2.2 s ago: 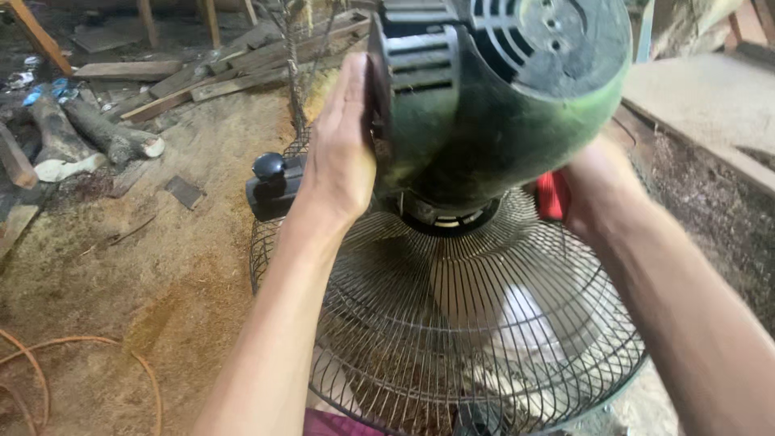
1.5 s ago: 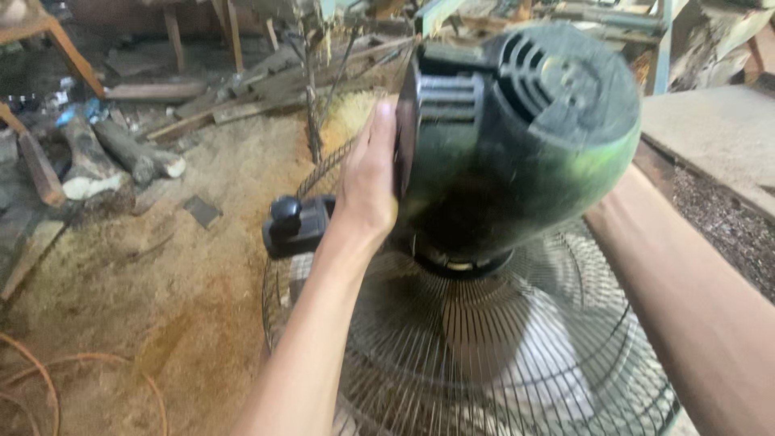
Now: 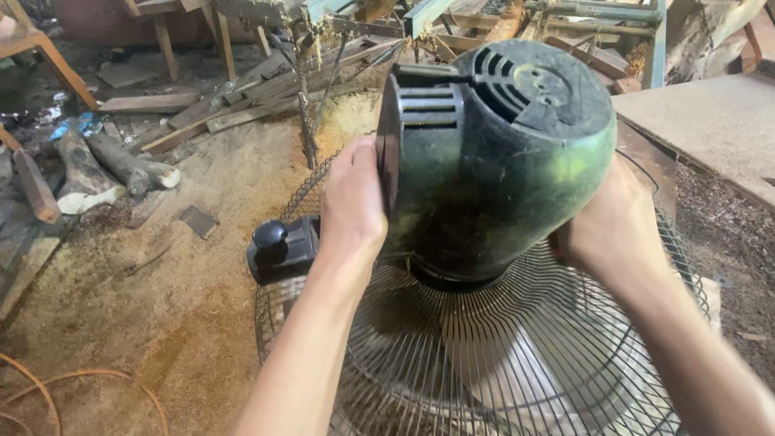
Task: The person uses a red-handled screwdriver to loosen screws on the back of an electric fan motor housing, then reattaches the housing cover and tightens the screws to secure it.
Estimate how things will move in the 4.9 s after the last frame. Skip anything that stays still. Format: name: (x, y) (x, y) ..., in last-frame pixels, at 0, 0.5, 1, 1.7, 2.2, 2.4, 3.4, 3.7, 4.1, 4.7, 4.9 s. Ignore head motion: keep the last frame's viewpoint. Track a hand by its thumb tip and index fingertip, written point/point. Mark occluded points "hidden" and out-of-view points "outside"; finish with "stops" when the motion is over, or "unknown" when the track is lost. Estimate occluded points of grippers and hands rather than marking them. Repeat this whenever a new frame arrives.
electric fan with wire guard: (466, 309) (477, 306) (460, 297) (456, 303) (453, 301) (455, 303) (457, 308) (468, 285) (456, 276) (461, 280) (464, 286)
black plastic motor housing cover: (490, 155) (491, 149) (488, 152) (485, 145) (474, 141) (471, 147) (498, 147) (506, 135) (482, 120) (477, 119) (476, 122)
red-handled screwdriver: (556, 246) (532, 252) (532, 252) (532, 252) (532, 252) (532, 252) (532, 252) (532, 252) (547, 213) (757, 308) (741, 336)
left hand: (365, 135)/(401, 139) (374, 133)/(407, 145) (365, 165)/(398, 132) (358, 187)/(388, 151) (370, 183)/(388, 162) (362, 199)/(380, 172) (413, 154)/(410, 164) (408, 146)/(389, 153) (372, 162)/(388, 164) (393, 141)/(399, 155) (395, 142)/(412, 149)
right hand: (548, 204)/(554, 183) (542, 263)/(589, 187) (400, 292)/(575, 217) (415, 257)/(481, 172) (432, 238)/(577, 145) (451, 256)/(557, 154) (427, 247)/(553, 174) (572, 205)/(584, 187) (546, 199)/(576, 207) outside outside/(752, 184)

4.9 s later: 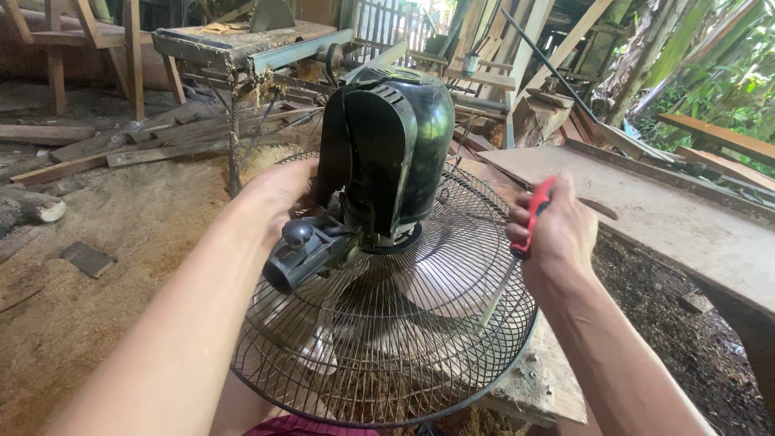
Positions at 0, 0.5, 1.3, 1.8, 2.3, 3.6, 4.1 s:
electric fan with wire guard: (385, 272) (376, 271) (376, 277) (374, 279) (369, 278) (361, 275) (363, 276)
black plastic motor housing cover: (387, 151) (378, 143) (382, 164) (381, 167) (375, 169) stops
red-handled screwdriver: (523, 240) (426, 198) (430, 204) (411, 221) (410, 192) (409, 164) (407, 166)
left hand: (331, 162)/(343, 169) (323, 152)/(327, 158) (319, 165)/(313, 161) (317, 188)/(316, 185) (310, 180)/(306, 194) (317, 210)/(336, 191) (315, 205)/(315, 193)
right hand: (568, 172)/(541, 189) (366, 207)/(447, 126) (390, 224)/(423, 145) (372, 225)/(414, 149) (372, 212)/(399, 135) (363, 173)/(382, 111) (362, 180)/(381, 114)

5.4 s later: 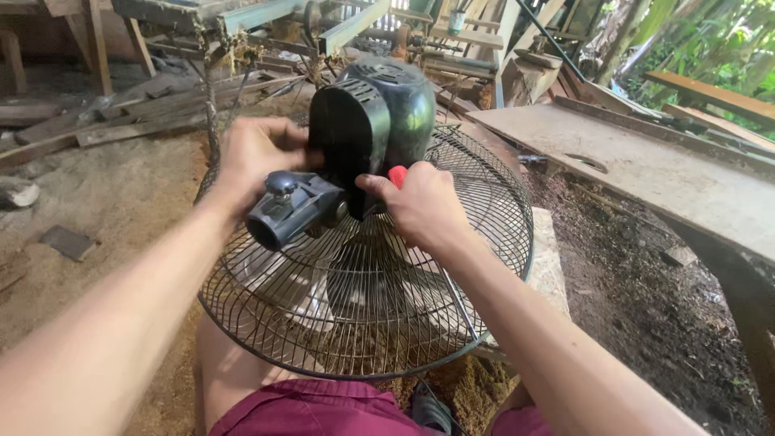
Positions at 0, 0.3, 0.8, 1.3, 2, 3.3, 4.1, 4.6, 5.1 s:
black plastic motor housing cover: (372, 127) (375, 124) (389, 123) (389, 124) (395, 121) (381, 136) (362, 134) (365, 130) (367, 125)
red-handled screwdriver: (400, 179) (402, 180) (402, 185) (416, 190) (421, 187) (415, 201) (434, 260) stops
left hand: (315, 158)/(309, 139) (321, 165)/(308, 150) (392, 161)/(307, 92) (378, 160)/(294, 77) (399, 143)/(379, 65) (382, 160)/(302, 89) (313, 78)/(341, 102) (299, 155)/(304, 144) (305, 168)/(318, 140)
right hand: (363, 181)/(397, 195) (364, 180)/(416, 192) (364, 199)/(422, 189) (381, 190)/(416, 182) (394, 185)/(422, 172) (389, 197)/(410, 187) (410, 179)/(405, 202) (403, 192)/(401, 218) (404, 193)/(407, 214)

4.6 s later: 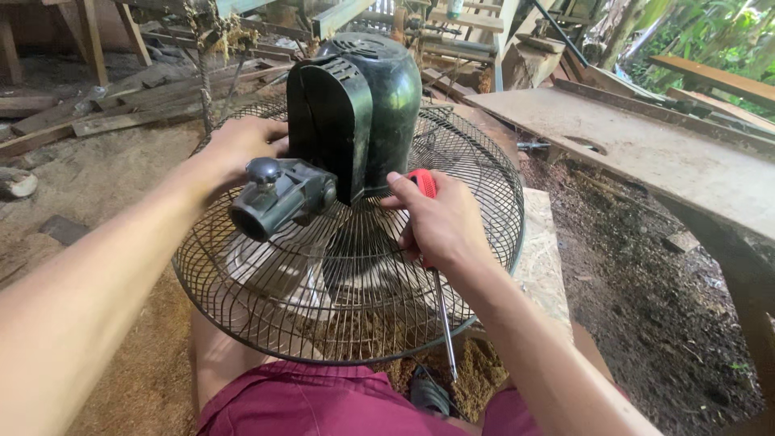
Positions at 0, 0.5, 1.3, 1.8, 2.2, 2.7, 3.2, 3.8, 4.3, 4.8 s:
electric fan with wire guard: (349, 228) (350, 220) (354, 227) (352, 227) (351, 225) (353, 230) (359, 238) (361, 234) (373, 211) (391, 183)
black plastic motor housing cover: (355, 115) (356, 108) (360, 114) (357, 114) (356, 112) (371, 109) (378, 108) (369, 113) (369, 109) (371, 105)
red-handled screwdriver: (429, 248) (429, 245) (400, 166) (424, 224) (422, 225) (418, 174) (419, 182) (421, 215) (434, 197) (430, 197)
left hand: (288, 143)/(293, 131) (294, 156)/(306, 127) (286, 106)/(282, 115) (280, 114)/(289, 135) (287, 86)/(296, 104) (382, 125)/(310, 78) (379, 130)/(317, 73) (371, 152)/(296, 91) (370, 159)/(303, 108) (379, 155)/(312, 95)
right hand: (392, 176)/(392, 203) (393, 176)/(398, 198) (362, 157)/(415, 146) (381, 161)/(394, 167) (386, 159)/(403, 167) (384, 168)/(401, 171) (380, 167)/(401, 184) (394, 183)/(416, 178) (430, 113)/(419, 121) (443, 120)/(418, 150)

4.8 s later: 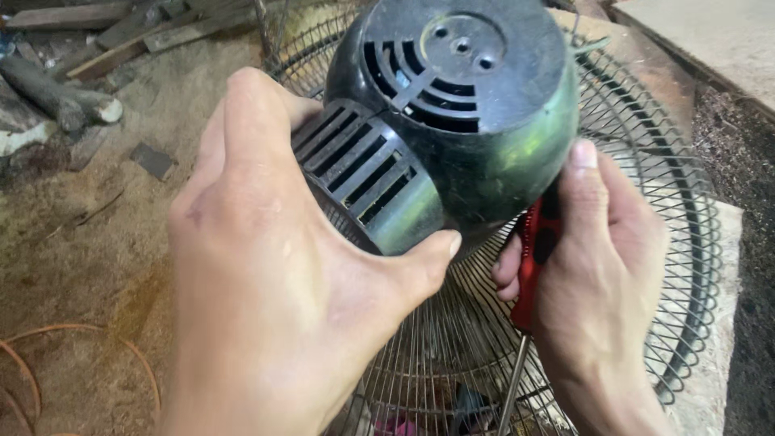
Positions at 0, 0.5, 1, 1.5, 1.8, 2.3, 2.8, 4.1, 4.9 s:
electric fan with wire guard: (460, 285) (472, 288) (462, 288) (457, 296) (436, 319) (384, 325) (371, 335) (343, 336) (343, 336)
black plastic motor housing cover: (442, 121) (446, 136) (423, 134) (464, 112) (454, 110) (409, 110) (383, 124) (304, 298) (304, 298)
red-handled screwdriver: (528, 291) (533, 291) (527, 281) (566, 273) (596, 324) (695, 380) (680, 415) outside (496, 354)
left hand: (444, 235)/(318, 133) (449, 252)/(299, 141) (436, 244)/(292, 148) (476, 183)/(328, 86) (476, 187)/(301, 73) (468, 186)/(302, 91) (442, 210)/(270, 102) unknown
right hand: (586, 146)/(521, 187) (581, 149)/(523, 182) (565, 137)/(509, 168) (584, 129)/(546, 134) (637, 176)/(599, 166) (739, 252)/(713, 237) (651, 327)/(689, 318) (565, 311)/(538, 288) (566, 206)/(521, 190)

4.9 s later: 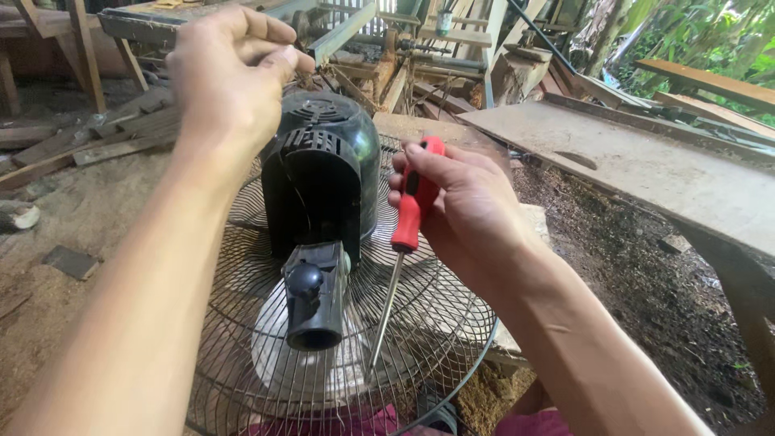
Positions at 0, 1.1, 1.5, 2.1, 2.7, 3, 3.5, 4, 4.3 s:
electric fan with wire guard: (327, 285) (327, 285) (327, 285) (327, 285) (327, 285) (327, 285) (313, 273) stops
red-handled screwdriver: (407, 230) (418, 140) (419, 144) (414, 151) (438, 180) (438, 202) (396, 216) (411, 204) (408, 208)
left hand: (290, 42)/(292, 33) (328, 111)/(328, 96) (318, 109)/(332, 106) (309, 116)/(334, 110) (325, 88)/(314, 98) (250, 66)/(267, 76) (298, 92)/(302, 116) (293, 94)/(288, 119) (292, 86)/(295, 101)
right hand: (412, 141)/(401, 152) (442, 51)/(439, 41) (442, 56)/(438, 49) (432, 67)/(429, 60) (429, 98)/(431, 90) (370, 107)/(389, 119) (346, 114)/(349, 130) (349, 102)/(356, 138) (354, 113)/(372, 161)

